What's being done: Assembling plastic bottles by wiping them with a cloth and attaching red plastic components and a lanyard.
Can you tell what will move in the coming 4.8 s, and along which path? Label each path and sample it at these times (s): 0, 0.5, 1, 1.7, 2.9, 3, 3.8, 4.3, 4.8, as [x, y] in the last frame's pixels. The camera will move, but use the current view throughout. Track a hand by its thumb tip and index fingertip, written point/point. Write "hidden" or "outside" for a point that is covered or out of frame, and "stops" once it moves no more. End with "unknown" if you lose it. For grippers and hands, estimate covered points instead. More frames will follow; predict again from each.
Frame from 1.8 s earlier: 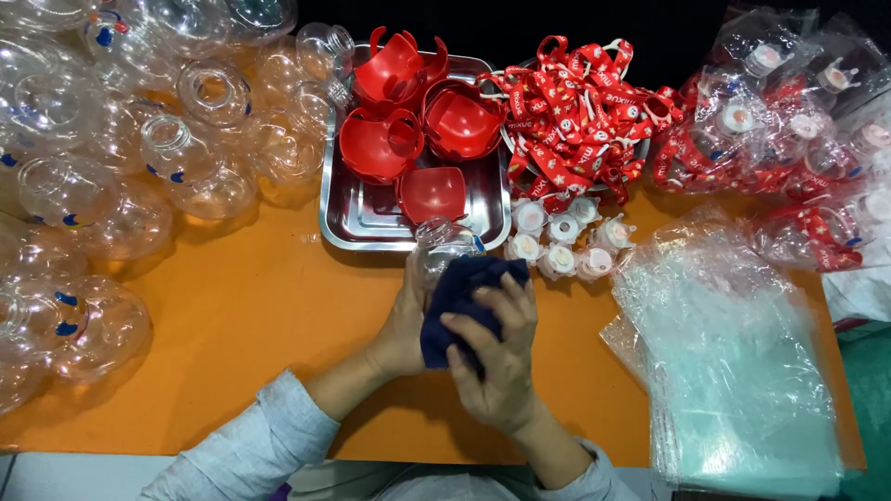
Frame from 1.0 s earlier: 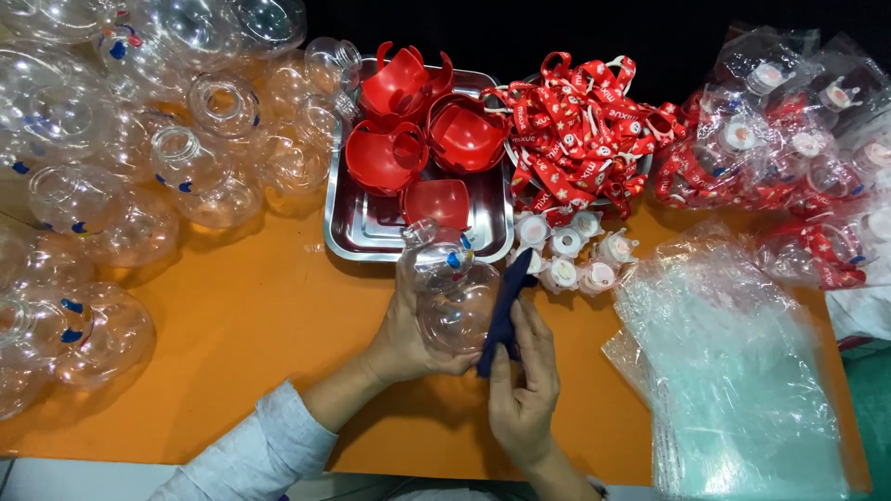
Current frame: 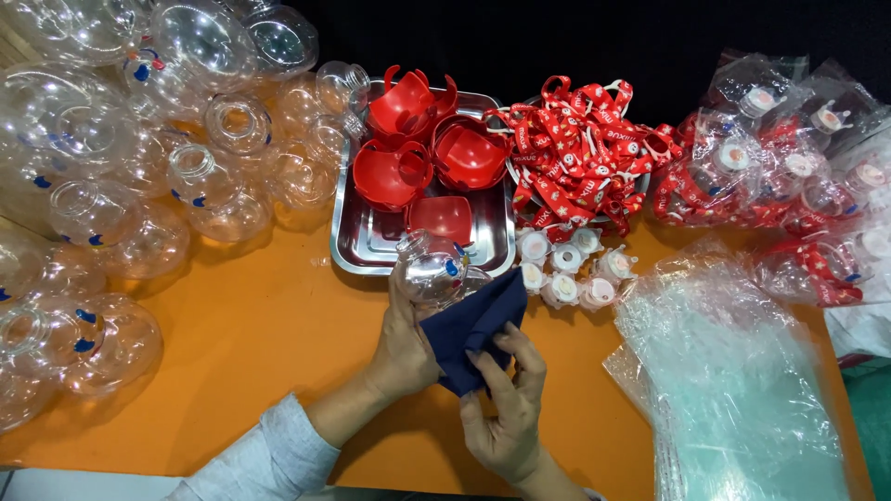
clear snowman-shaped plastic bottle: [444, 303] [456, 322] [458, 317] [454, 306] [463, 330] [463, 326] [464, 317] [461, 313] [455, 308]
dark blue cloth: [473, 328] [490, 311] [500, 310] [478, 316] [499, 315] [497, 314] [507, 314] [502, 307] [489, 331]
left hand: [461, 327]/[408, 254] [475, 395]/[436, 269] [478, 394]/[443, 272] [480, 365]/[426, 257] [469, 408]/[445, 272] [468, 403]/[445, 271] [465, 378]/[462, 283] [475, 380]/[454, 268] [474, 376]/[454, 277]
right hand: [472, 390]/[474, 353] [499, 357]/[485, 320] [529, 335]/[515, 299] [456, 380]/[458, 338] [517, 320]/[493, 301] [515, 311]/[487, 294] [518, 322]/[505, 306] [497, 333]/[491, 325] [479, 375]/[478, 352]

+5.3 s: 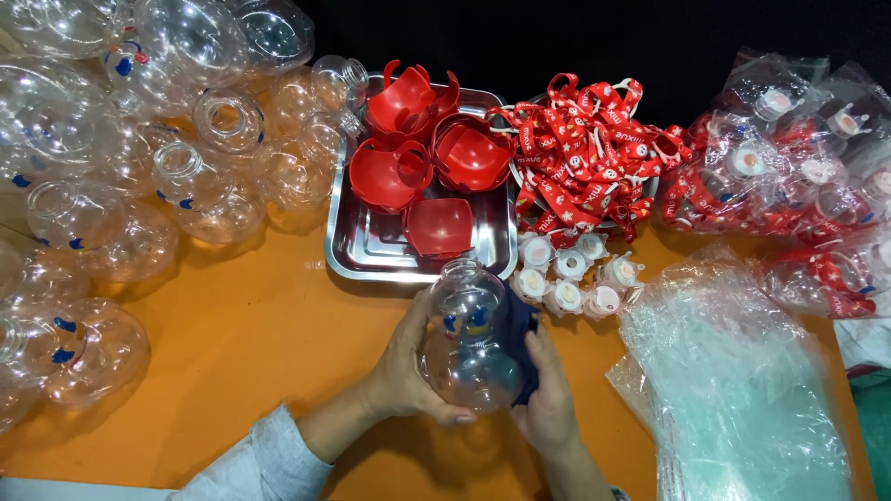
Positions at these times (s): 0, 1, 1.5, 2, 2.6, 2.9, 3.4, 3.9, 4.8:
clear snowman-shaped plastic bottle: [471, 337] [465, 331] [461, 317] [460, 328] [475, 336] [474, 332] [474, 352] [472, 331] [460, 314]
dark blue cloth: [518, 342] [514, 314] [473, 344] [469, 365] [512, 337] [501, 337] [518, 351] [514, 316] [485, 329]
left hand: [473, 416]/[452, 282] [480, 401]/[452, 277] [475, 381]/[439, 265] [469, 368]/[443, 278] [482, 407]/[467, 285] [488, 384]/[448, 279] [464, 423]/[480, 301] [487, 402]/[459, 278] [470, 348]/[413, 269]
right hand: [530, 332]/[502, 305] [517, 329]/[506, 296] [452, 388]/[476, 344] [479, 374]/[489, 337] [513, 334]/[494, 295] [473, 353]/[499, 298] [511, 343]/[488, 338] [509, 336]/[488, 312] [460, 356]/[492, 304]

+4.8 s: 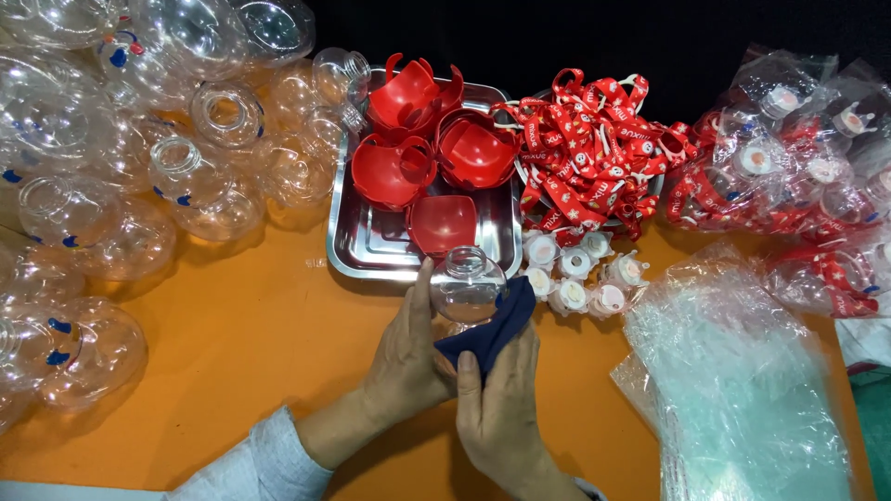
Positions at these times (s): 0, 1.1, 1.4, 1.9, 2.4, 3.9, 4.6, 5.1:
clear snowman-shaped plastic bottle: [468, 312] [453, 305] [461, 331] [513, 312] [488, 331] [469, 323] [486, 341] [477, 348]
dark blue cloth: [494, 327] [481, 349] [528, 335] [536, 334] [532, 349] [531, 338] [553, 319] [505, 304]
left hand: [477, 346]/[421, 265] [446, 326]/[407, 244] [476, 421]/[432, 254] [482, 379]/[465, 263] [477, 394]/[463, 264] [465, 377]/[458, 267] [461, 384]/[459, 258] [489, 404]/[452, 272]
right hand: [468, 355]/[501, 302] [451, 406]/[456, 357] [516, 368]/[522, 304] [561, 324]/[523, 297] [517, 350]/[506, 307] [514, 363]/[517, 338] [530, 365]/[542, 352] [507, 333]/[498, 306]

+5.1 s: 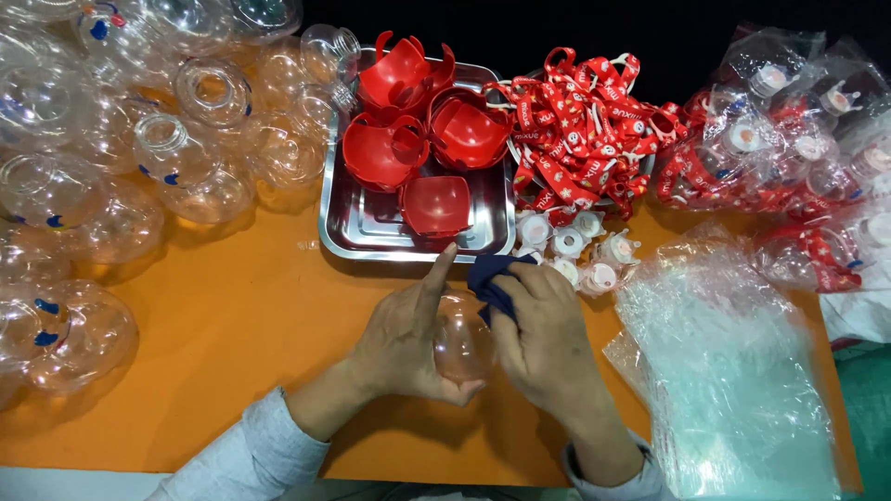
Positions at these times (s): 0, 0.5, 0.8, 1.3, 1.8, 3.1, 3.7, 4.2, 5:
clear snowman-shaped plastic bottle: [471, 326] [457, 307] [461, 313] [477, 348] [481, 333] [463, 312] [470, 327] [487, 362] [483, 352]
dark blue cloth: [497, 283] [497, 301] [511, 335] [511, 307] [518, 304] [497, 294] [512, 321] [494, 319] [505, 301]
left hand: [483, 381]/[444, 250] [467, 353]/[418, 224] [451, 360]/[417, 226] [429, 359]/[460, 250] [466, 370]/[435, 237] [472, 363]/[403, 232] [452, 376]/[422, 234] [450, 398]/[448, 242] [461, 391]/[447, 240]
right hand: [499, 310]/[491, 284] [488, 361]/[479, 317] [492, 375]/[462, 354] [504, 373]/[490, 288] [483, 330]/[490, 291] [484, 361]/[477, 318] [527, 356]/[516, 315] [582, 297]/[492, 315] [590, 283]/[505, 280]

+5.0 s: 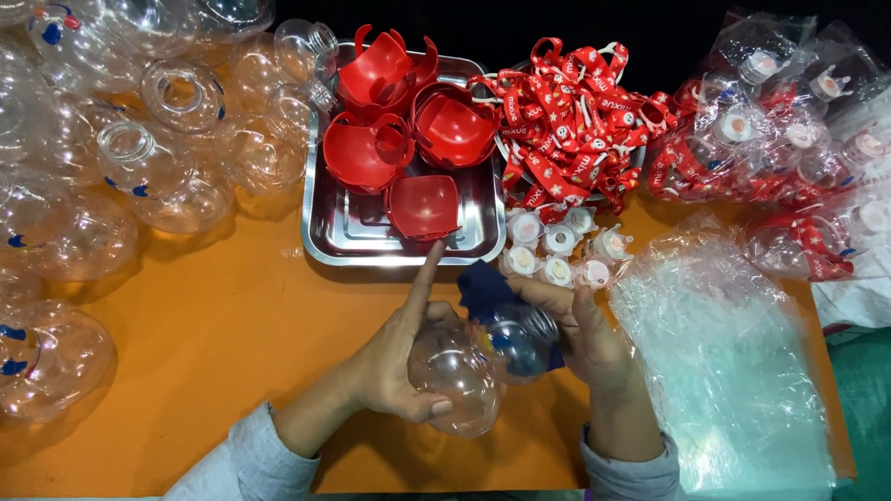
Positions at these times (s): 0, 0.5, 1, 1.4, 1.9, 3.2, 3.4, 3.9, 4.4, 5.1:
clear snowman-shaped plastic bottle: [477, 363] [460, 307] [468, 306] [459, 304] [465, 321] [463, 318] [467, 320] [447, 285] [453, 295] [436, 280]
dark blue cloth: [498, 306] [503, 330] [525, 302] [502, 309] [512, 331] [514, 309] [496, 332] [460, 358] [498, 304] [481, 313]
left hand: [456, 406]/[436, 247] [472, 366]/[405, 241] [485, 371]/[450, 278] [479, 357]/[442, 292] [482, 396]/[453, 288] [471, 399]/[439, 268] [468, 409]/[455, 273] [478, 343]/[420, 249] [482, 364]/[431, 270] [468, 339]/[430, 277]
right hand: [586, 286]/[498, 284] [507, 350]/[506, 300] [517, 336]/[519, 311] [480, 339]/[481, 328] [513, 321]/[501, 294] [525, 340]/[513, 287] [547, 320]/[498, 287] [535, 314]/[451, 299] [536, 328]/[508, 279] [488, 413]/[449, 350]

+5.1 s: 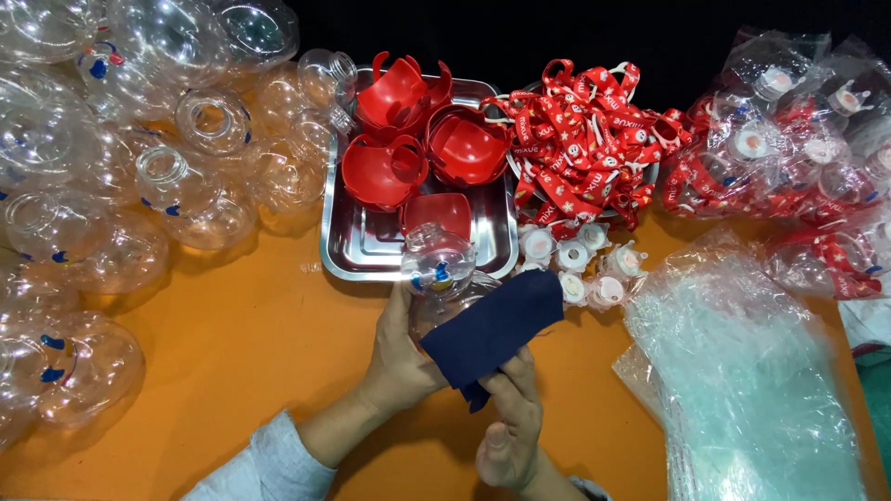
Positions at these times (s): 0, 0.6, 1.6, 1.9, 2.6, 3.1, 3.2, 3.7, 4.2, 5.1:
clear snowman-shaped plastic bottle: [448, 295] [466, 334] [481, 321] [473, 326] [468, 307] [473, 322] [469, 316] [470, 323] [482, 353] [459, 311]
dark blue cloth: [493, 328] [515, 331] [493, 343] [520, 305] [484, 338] [531, 334] [519, 330] [512, 346] [531, 311] [504, 320]
left hand: [480, 354]/[443, 292] [469, 420]/[458, 291] [494, 392]/[468, 289] [487, 395]/[449, 281] [483, 384]/[442, 290] [485, 393]/[464, 297] [489, 384]/[457, 295] [482, 394]/[463, 299] [477, 418]/[492, 316] [473, 382]/[434, 277]
right hand: [499, 429]/[461, 365] [548, 369]/[539, 321] [545, 316]/[501, 300] [541, 335]/[530, 306] [474, 411]/[455, 356] [538, 357]/[525, 299] [514, 380]/[501, 330] [504, 394]/[488, 350] [528, 362]/[544, 314] [504, 343]/[508, 289]

